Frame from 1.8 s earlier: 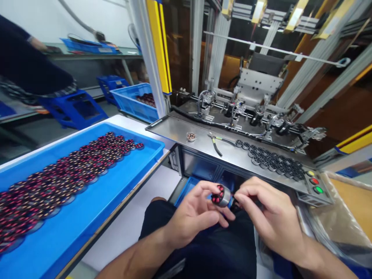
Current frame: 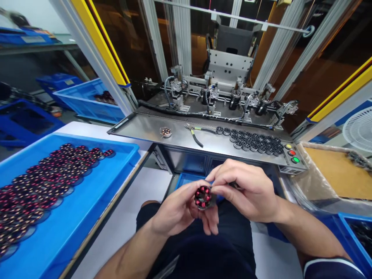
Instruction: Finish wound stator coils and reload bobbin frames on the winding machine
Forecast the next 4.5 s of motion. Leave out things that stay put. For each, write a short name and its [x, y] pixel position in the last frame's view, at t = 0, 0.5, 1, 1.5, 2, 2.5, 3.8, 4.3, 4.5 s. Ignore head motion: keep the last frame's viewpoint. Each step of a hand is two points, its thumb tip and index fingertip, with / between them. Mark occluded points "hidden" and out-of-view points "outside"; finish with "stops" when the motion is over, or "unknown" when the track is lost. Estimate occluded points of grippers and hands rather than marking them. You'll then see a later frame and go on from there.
red-wound stator coil: [203, 197] [207, 187] [201, 179] [207, 190] [211, 195] [206, 194] [206, 198] [202, 196] [199, 201]
left hand: [197, 182]/[216, 200] [206, 199]/[203, 176] [200, 191]/[197, 177] [203, 203]/[205, 189] [215, 213]/[214, 185] [201, 196]/[210, 185] [207, 208]/[207, 189] [201, 207]/[203, 191] [197, 212]/[199, 194]
right hand: [214, 189]/[214, 192] [218, 179]/[218, 183] [206, 192]/[208, 202] [223, 192]/[199, 200] [216, 204]/[218, 186] [215, 194]/[218, 199] [214, 206]/[219, 204] [221, 211]/[226, 195] [219, 205]/[217, 204]

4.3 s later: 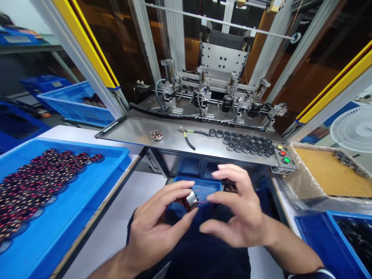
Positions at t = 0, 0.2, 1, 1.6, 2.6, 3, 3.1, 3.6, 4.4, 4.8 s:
red-wound stator coil: [189, 201] [187, 206] [146, 202] [170, 196] [177, 208] [179, 211] [180, 212] [181, 220] [179, 215] [178, 210]
green-and-black wire cutters: [186, 134] [186, 134] [186, 134] [205, 222] [202, 227] [203, 227] [205, 225] [202, 228] [211, 211] [211, 233]
left hand: [189, 211]/[190, 195] [185, 217]/[186, 199] [149, 215]/[139, 212] [170, 211]/[164, 200] [175, 220]/[174, 212] [177, 226]/[178, 218] [177, 227]/[178, 218] [177, 230]/[176, 214] [176, 226]/[176, 213] [170, 213]/[180, 205]
right hand: [207, 215]/[211, 199] [206, 209]/[203, 209] [187, 137]/[190, 136] [206, 238]/[197, 209] [209, 240]/[195, 209] [211, 238]/[193, 211] [212, 235]/[194, 209] [210, 243]/[194, 208] [215, 228]/[202, 200] [224, 268]/[201, 222]

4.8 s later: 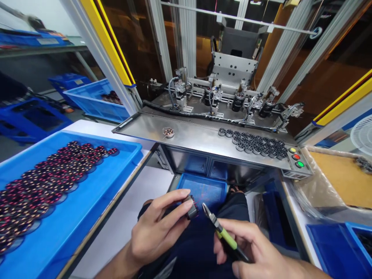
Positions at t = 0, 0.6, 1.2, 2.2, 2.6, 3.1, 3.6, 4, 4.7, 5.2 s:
red-wound stator coil: [190, 208] [192, 207] [193, 204] [134, 221] [107, 163] [103, 151] [105, 153] [110, 157] stops
copper-wound stator coil: [169, 133] [169, 133] [169, 133] [169, 133] [169, 133] [169, 133] [167, 132] [171, 127] [190, 207] [191, 198]
green-and-black wire cutters: [224, 234] [221, 233] [220, 224] [197, 131] [195, 130] [195, 131] [191, 134] [200, 131] [191, 137] [191, 137]
left hand: [182, 210]/[193, 203] [180, 211]/[184, 209] [182, 209]/[186, 205] [120, 233]/[121, 206] [113, 160]/[109, 157] [114, 148]/[102, 141] [173, 133]/[175, 126] [175, 136]/[167, 115] [191, 219]/[178, 189] [191, 208]/[176, 183]
right hand: [235, 271]/[214, 222] [234, 277]/[205, 228] [228, 255]/[212, 242] [197, 135]/[201, 131] [196, 135]/[200, 130] [196, 135]/[199, 131] [190, 139]/[195, 135] [184, 135]/[188, 133] [208, 208]/[211, 211] [200, 229]/[197, 224]

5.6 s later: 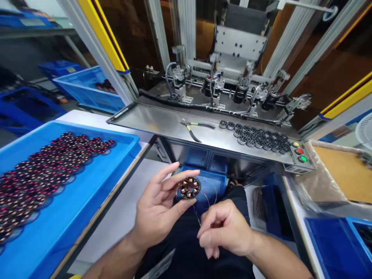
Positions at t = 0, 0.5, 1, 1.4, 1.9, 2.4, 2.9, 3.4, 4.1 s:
copper-wound stator coil: [189, 188] [195, 201] [193, 193] [198, 202] [192, 207] [193, 206] [189, 203] [190, 207] [186, 206]
left hand: [192, 198]/[180, 166] [200, 211]/[189, 174] [199, 203]/[197, 181] [199, 210]/[198, 193] [194, 212]/[194, 196] [195, 210]/[196, 195] [192, 211]/[192, 193] [192, 212]/[198, 195] [192, 214]/[195, 194]
right hand: [202, 237]/[201, 232] [207, 209]/[213, 220] [202, 212]/[210, 220] [211, 203]/[215, 212] [208, 198]/[208, 206] [210, 188]/[211, 199] [206, 206]/[207, 211] [210, 207]/[209, 210] [204, 221]/[203, 212]

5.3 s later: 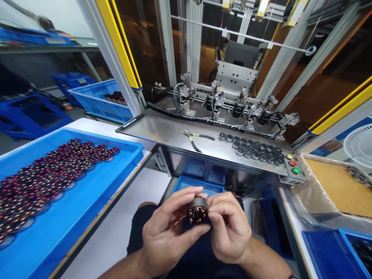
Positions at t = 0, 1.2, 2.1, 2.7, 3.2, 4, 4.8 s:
copper-wound stator coil: [198, 210] [205, 204] [204, 209] [210, 209] [206, 203] [182, 209] [197, 196]
left hand: [204, 228]/[193, 197] [199, 223]/[201, 203] [199, 221]/[205, 204] [206, 215]/[213, 205] [190, 222]/[195, 187] [174, 183]/[196, 193] [190, 189]/[211, 198]
right hand: [215, 214]/[209, 216] [221, 206]/[217, 211] [214, 196]/[213, 209] [223, 217]/[221, 208] [222, 201]/[218, 206] [197, 199]/[196, 207] [211, 189]/[212, 198]

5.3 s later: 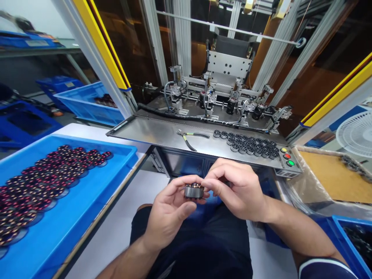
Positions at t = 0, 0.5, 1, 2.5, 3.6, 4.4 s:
copper-wound stator coil: [194, 191] [187, 182] [202, 196] [202, 212] [154, 190] [180, 192]
green-and-black wire cutters: [187, 137] [187, 137] [187, 137] [187, 137] [196, 130] [202, 216]
left hand: [193, 202]/[194, 180] [187, 195]/[181, 180] [196, 219]/[190, 180] [196, 220]/[207, 204] [156, 199]/[155, 179] [181, 198]/[180, 182]
right hand: [205, 181]/[207, 189] [191, 197]/[192, 207] [208, 208]/[197, 197] [209, 216]/[218, 215] [198, 134]/[197, 135] [198, 233]/[192, 199]

